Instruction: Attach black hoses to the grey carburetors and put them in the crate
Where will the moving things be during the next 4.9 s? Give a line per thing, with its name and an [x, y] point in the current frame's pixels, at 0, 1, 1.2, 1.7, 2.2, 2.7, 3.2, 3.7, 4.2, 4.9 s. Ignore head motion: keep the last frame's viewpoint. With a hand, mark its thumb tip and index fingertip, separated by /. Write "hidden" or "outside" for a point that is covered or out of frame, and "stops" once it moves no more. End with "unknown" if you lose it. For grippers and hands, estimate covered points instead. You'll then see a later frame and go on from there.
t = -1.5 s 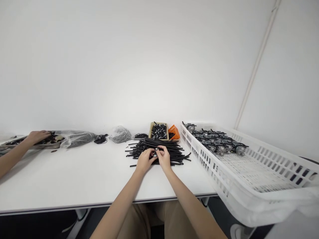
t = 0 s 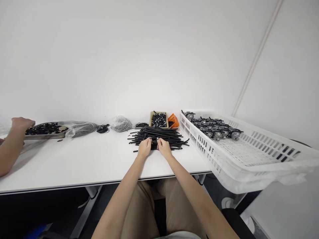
left hand: [150, 138]/[152, 144] [150, 138]/[152, 145] [151, 138]/[152, 143] [152, 138]/[152, 138] [151, 138]/[152, 142] [152, 138]/[152, 146] [152, 138]/[152, 147] [152, 139]/[152, 145] [155, 143]/[154, 144] [156, 143]/[155, 142]

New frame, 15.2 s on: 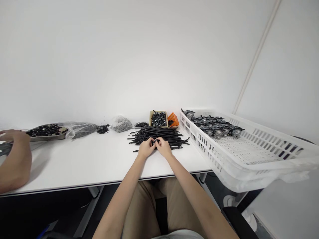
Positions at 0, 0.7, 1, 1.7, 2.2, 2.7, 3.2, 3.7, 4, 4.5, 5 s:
right hand: [156, 142]/[155, 141] [156, 142]/[155, 141] [156, 142]/[155, 141] [156, 142]/[155, 141] [156, 142]/[155, 141] [157, 141]/[158, 143] [158, 139]/[160, 145] [158, 138]/[160, 145] [159, 137]/[159, 146] [158, 138]/[158, 148] [158, 138]/[159, 144]

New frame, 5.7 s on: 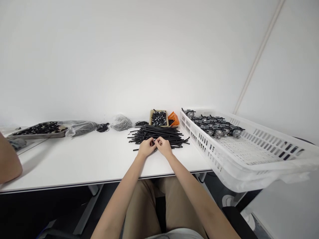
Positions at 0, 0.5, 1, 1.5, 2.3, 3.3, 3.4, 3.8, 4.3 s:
small black fitting with metal end: [154, 141] [155, 144] [160, 147] [159, 147] [151, 143] [146, 149] stops
handful of small black fittings: hidden hidden hidden [159, 119] [162, 133] [159, 149] [159, 149] [161, 151] [161, 151]
left hand: [156, 143]/[154, 145] [158, 143]/[157, 146] [160, 146]/[160, 147] [160, 145]/[160, 148] [155, 142]/[153, 146] [150, 148]/[147, 148] [150, 149]/[148, 148] [151, 152]/[150, 150] [150, 153]/[150, 151]
right hand: [156, 140]/[157, 144] [161, 122]/[161, 122] [159, 121]/[157, 113] [161, 121]/[158, 117] [160, 136]/[159, 131] [157, 150]/[155, 146] [158, 148]/[156, 147] [165, 144]/[164, 145] [163, 144]/[162, 144]

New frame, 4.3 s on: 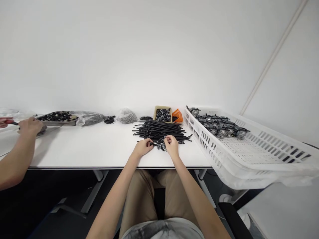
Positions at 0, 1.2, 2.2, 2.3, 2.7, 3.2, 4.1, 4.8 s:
grey carburetor: [49, 124] [49, 124] [110, 135] [116, 136] [161, 150] [162, 146] stops
handful of small black fittings: [163, 145] [160, 144] [164, 142] [163, 143] [168, 140] [170, 137] [169, 140] [168, 140]
left hand: [152, 146]/[153, 144] [154, 142]/[154, 138] [108, 137]/[106, 141] unknown
right hand: [166, 138]/[165, 139] [158, 143]/[156, 140] [163, 140]/[162, 140] [163, 139]/[162, 140] [166, 138]/[165, 138] [171, 137]/[169, 136] [169, 140]/[167, 137] [168, 140]/[167, 138]

